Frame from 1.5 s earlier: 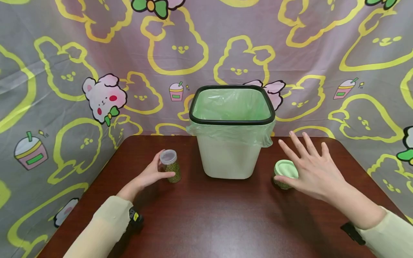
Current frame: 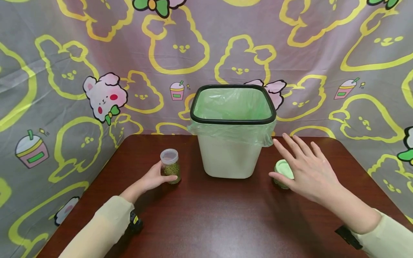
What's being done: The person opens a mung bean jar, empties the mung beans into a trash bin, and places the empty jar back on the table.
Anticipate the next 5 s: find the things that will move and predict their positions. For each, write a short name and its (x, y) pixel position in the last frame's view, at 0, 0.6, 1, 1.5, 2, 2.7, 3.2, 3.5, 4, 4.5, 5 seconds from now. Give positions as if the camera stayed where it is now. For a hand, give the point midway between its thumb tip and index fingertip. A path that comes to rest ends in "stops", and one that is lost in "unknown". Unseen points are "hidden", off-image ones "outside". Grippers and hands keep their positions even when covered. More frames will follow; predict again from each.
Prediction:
clear plastic jar of mung beans: (171, 167) (174, 167) (182, 170) (192, 172) (200, 172) (206, 174) (209, 174) (210, 174) stops
translucent round jar lid: (169, 156) (178, 153) (190, 157) (201, 161) (213, 164) (222, 168) (226, 167) (228, 168) (231, 171) stops
left hand: (174, 170) (178, 167) (186, 173) (193, 178) (201, 179) (205, 182) (208, 180) stops
right hand: (272, 157) (266, 158) (256, 158) (250, 160) (240, 158) (227, 160) (224, 164) (225, 167) (227, 172) stops

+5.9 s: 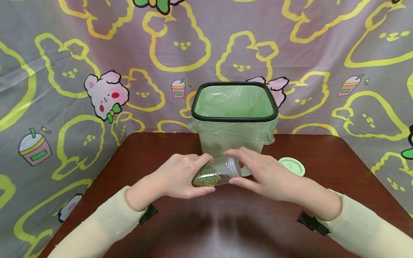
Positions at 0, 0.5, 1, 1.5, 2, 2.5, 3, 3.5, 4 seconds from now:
right hand: (227, 169) (227, 167) (225, 165) (225, 169) (226, 161) (227, 166) (227, 169) (228, 160) (228, 165)

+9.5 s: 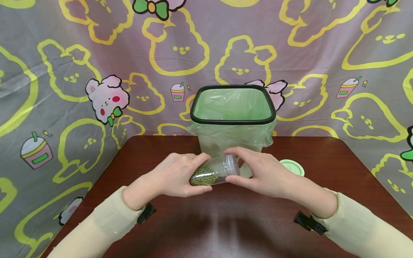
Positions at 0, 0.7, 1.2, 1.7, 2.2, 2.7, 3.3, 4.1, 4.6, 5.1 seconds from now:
clear plastic jar of mung beans: (212, 172) (211, 172) (210, 170) (208, 171) (207, 171) (207, 171) (205, 171) (204, 171) stops
translucent round jar lid: (232, 166) (233, 167) (237, 167) (257, 165) (270, 181) (270, 191) (268, 197) stops
left hand: (209, 175) (209, 175) (207, 175) (204, 175) (204, 175) (203, 174) (203, 174) stops
right hand: (225, 167) (226, 170) (231, 168) (254, 167) (266, 185) (266, 194) (266, 201) (266, 204) (265, 188) (270, 166)

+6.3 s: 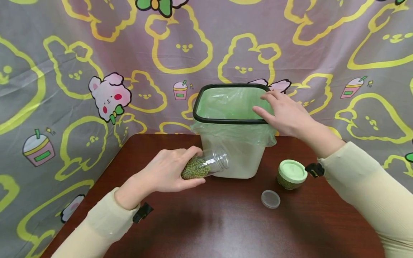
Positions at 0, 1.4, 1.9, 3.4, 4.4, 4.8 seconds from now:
clear plastic jar of mung beans: (205, 166) (183, 104) (186, 101) (202, 74) (220, 66) (217, 68)
left hand: (202, 169) (183, 110) (185, 107) (196, 79) (213, 68) (211, 69)

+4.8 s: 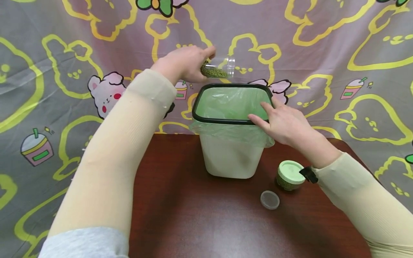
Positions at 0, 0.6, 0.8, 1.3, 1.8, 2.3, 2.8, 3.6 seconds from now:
clear plastic jar of mung beans: (217, 68) (217, 71) (216, 71) (214, 63) (213, 71) (211, 77) (211, 72) (211, 71)
left hand: (211, 69) (211, 71) (209, 71) (206, 63) (205, 69) (204, 74) (203, 71) (203, 71)

